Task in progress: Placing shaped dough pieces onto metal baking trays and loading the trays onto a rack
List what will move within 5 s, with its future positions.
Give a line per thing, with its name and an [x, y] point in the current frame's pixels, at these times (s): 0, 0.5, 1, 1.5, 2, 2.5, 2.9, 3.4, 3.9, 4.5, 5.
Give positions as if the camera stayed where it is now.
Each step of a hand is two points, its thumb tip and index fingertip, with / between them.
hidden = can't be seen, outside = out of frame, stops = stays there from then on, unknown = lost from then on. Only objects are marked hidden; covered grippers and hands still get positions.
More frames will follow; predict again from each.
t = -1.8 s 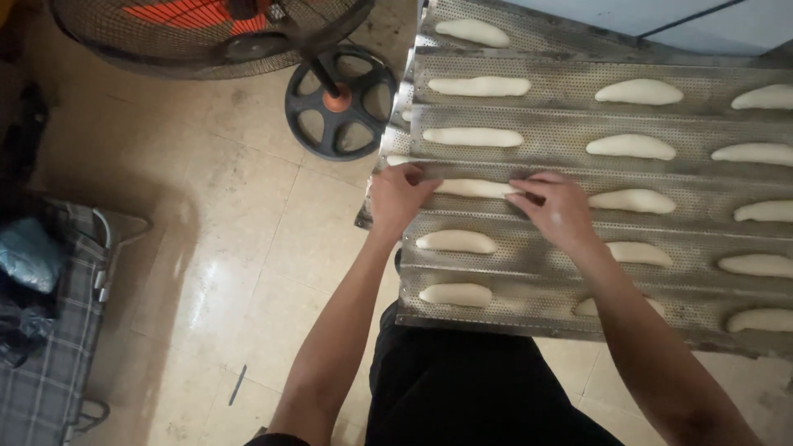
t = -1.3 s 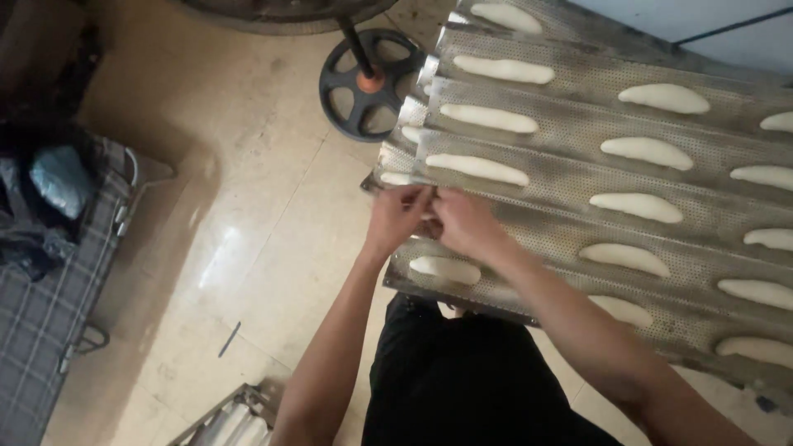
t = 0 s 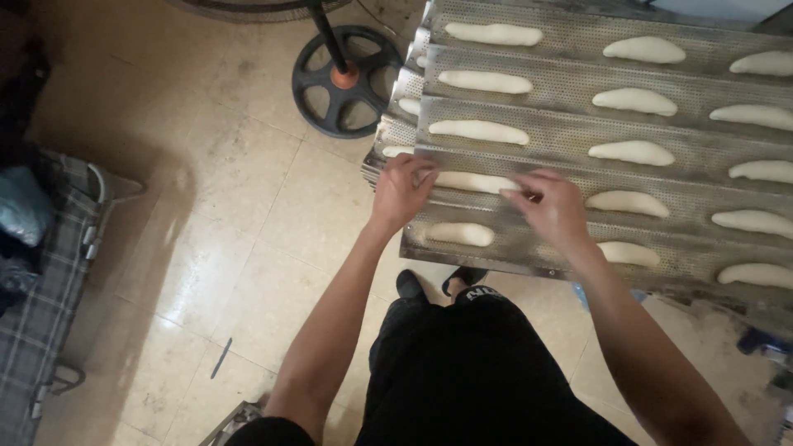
shaped dough piece: [460, 233] [454, 234] [472, 233] [473, 239] [475, 237] [488, 220] stops
shaped dough piece: [644, 50] [644, 50] [644, 50] [644, 50] [644, 50] [644, 50] [630, 49] [668, 30] [663, 49] stops
left hand: [435, 176]/[433, 168] [460, 210]/[463, 224] [477, 234]/[474, 213] [435, 231]/[435, 218] [434, 232]/[431, 223] [501, 156]/[498, 149] [625, 31]/[611, 39] [700, 19]/[674, 18] [631, 44]/[620, 40] [621, 54]/[612, 49] [658, 91]/[640, 91]
right hand: [504, 194]/[505, 180] [457, 251]/[457, 224] [492, 243]/[491, 220] [516, 249]/[517, 233] [513, 240]/[516, 230] [601, 166]/[594, 156] [626, 61]/[624, 44] [681, 48]/[678, 26] [691, 62]/[693, 47] [641, 91]/[641, 78] [647, 118]/[645, 95]

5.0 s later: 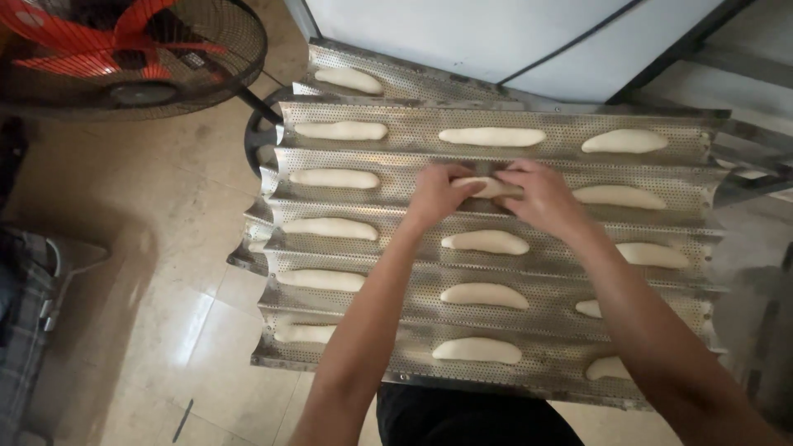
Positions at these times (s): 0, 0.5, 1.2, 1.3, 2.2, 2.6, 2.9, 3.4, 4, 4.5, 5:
shaped dough piece: [484, 242] [484, 242] [461, 237] [468, 236] [480, 240] [479, 238] [471, 246] stops
shaped dough piece: [484, 295] [484, 295] [484, 295] [484, 295] [484, 295] [484, 295] [463, 290] [475, 291] [470, 292] [473, 301] [473, 301]
shaped dough piece: [477, 351] [477, 351] [477, 351] [477, 351] [477, 351] [477, 351] [477, 351] [477, 351] [477, 351] [449, 347] [455, 355]
left hand: [485, 184]/[479, 179] [453, 182]/[450, 174] [460, 215]/[456, 211] [472, 218]/[470, 225] [455, 236]/[454, 225] [441, 235]/[426, 222] [445, 259]/[437, 252] [474, 299]/[472, 281] [429, 291]/[425, 277] [442, 327]/[439, 316] [448, 335]/[444, 334]
right hand: [495, 203]/[494, 178] [510, 193]/[514, 176] [458, 254]/[465, 242] [462, 254]/[469, 240] [519, 252]/[520, 234] [520, 244]/[522, 230] [458, 302]/[458, 290] [493, 308]/[492, 281] [512, 306]/[509, 288] [452, 356]/[456, 345] [466, 360]/[461, 335]

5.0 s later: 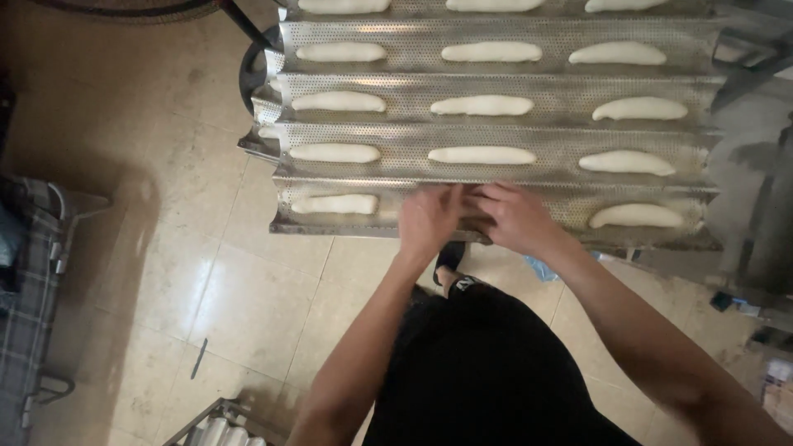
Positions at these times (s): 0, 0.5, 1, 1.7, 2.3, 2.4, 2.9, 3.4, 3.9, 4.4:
shaped dough piece: [468, 208] [493, 204] [490, 209] [481, 213] [509, 179] stops
shaped dough piece: outside outside outside outside outside [619, 9] [636, 4] outside [636, 5] outside
left hand: [460, 190]/[456, 196] [500, 205]/[491, 191] [472, 207]/[467, 197] [437, 208]/[429, 201] [529, 114]/[523, 118] [567, 65]/[556, 73] outside outside [599, 2]/outside outside
right hand: [478, 224]/[472, 201] [502, 221]/[501, 195] [515, 218]/[513, 198] [518, 219]/[521, 200] [625, 56]/[627, 44] [621, 22]/[621, 4] [646, 9]/outside outside [691, 3]/outside [654, 17]/[654, 5]

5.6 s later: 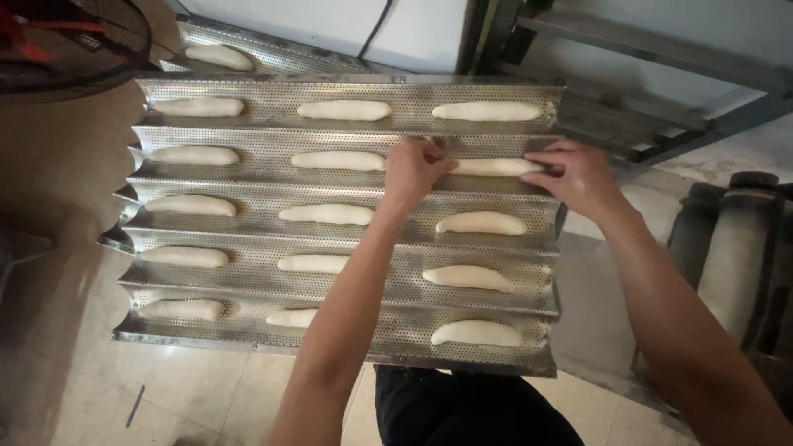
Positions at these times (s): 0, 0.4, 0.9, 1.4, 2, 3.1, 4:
shaped dough piece: [481, 223] [461, 226] [487, 224] [486, 225] [472, 243] stops
shaped dough piece: [468, 278] [468, 278] [468, 278] [468, 278] [455, 279] [479, 290] [450, 345]
shaped dough piece: [477, 333] [477, 333] [477, 333] [477, 333] [477, 333] [477, 333] [450, 334]
left hand: [453, 163]/[444, 156] [444, 195]/[439, 189] [484, 222]/[476, 211] [454, 218]/[454, 207] [437, 248]/[434, 238] [446, 274]/[444, 262] [448, 317]/[448, 319]
right hand: [522, 180]/[523, 158] [455, 232]/[453, 218] [502, 234]/[497, 208] [524, 233]/[521, 214] [450, 288]/[449, 268] [514, 290]/[513, 270] [449, 351]/[448, 330]

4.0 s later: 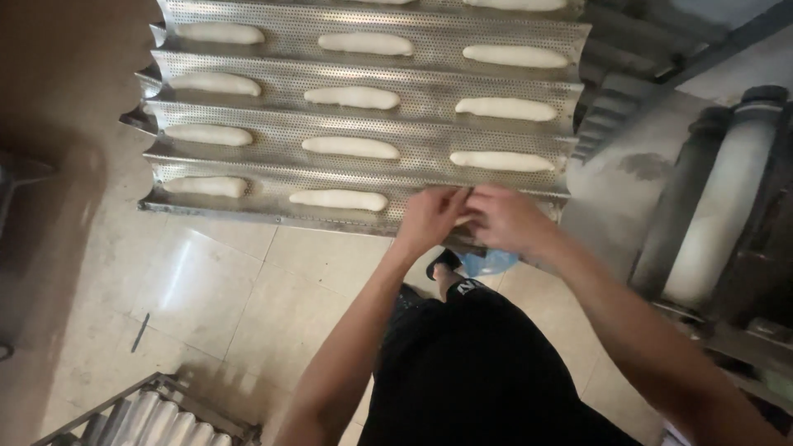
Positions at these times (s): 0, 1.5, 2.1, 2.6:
shaped dough piece: [468, 218] [493, 215] hidden hidden
left hand: [471, 193]/[468, 202] [449, 218]/[447, 197] outside/[193, 436] outside
right hand: [467, 232]/[467, 214] [533, 214]/[537, 198] [217, 377]/[216, 364] outside

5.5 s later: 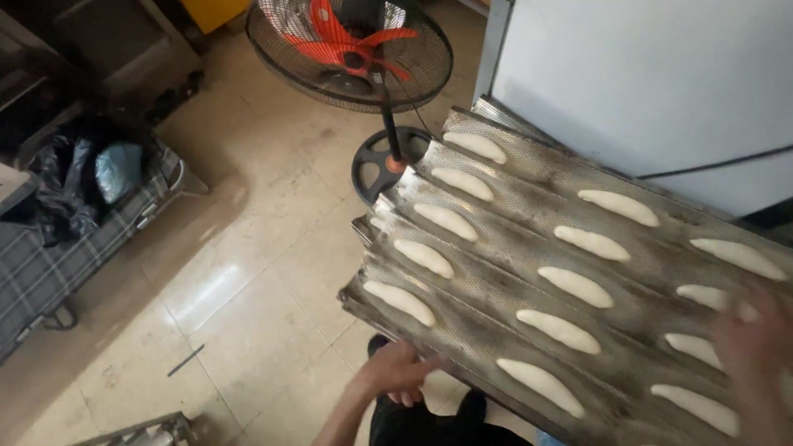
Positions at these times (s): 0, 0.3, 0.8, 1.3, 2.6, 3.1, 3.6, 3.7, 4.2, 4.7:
perforated metal baking tray with dough: [576, 291] [561, 280] stops
shaped dough piece: [476, 146] [464, 140] [473, 133] [488, 127] [484, 143] stops
shaped dough piece: [446, 221] [446, 221] [446, 221] [446, 221] [446, 221] [446, 221] [425, 209] [428, 207] [448, 203] [455, 229]
left hand: [444, 353]/[418, 388] [416, 183]/[420, 198] [483, 127]/[478, 143] [480, 125]/[481, 126] [461, 163]/[464, 157] [444, 177]/[446, 171] [431, 179]/[432, 179] [431, 181]/[433, 192] [438, 189]/[442, 190] [422, 212]/[423, 207]
right hand: [692, 269]/[703, 259] [486, 160]/[490, 148] [477, 156]/[484, 136] [500, 152]/[506, 136] [465, 191]/[474, 176] [492, 204]/[500, 192] [421, 221]/[429, 218] [420, 222]/[428, 215] [453, 218]/[462, 202] [474, 246]/[482, 231]

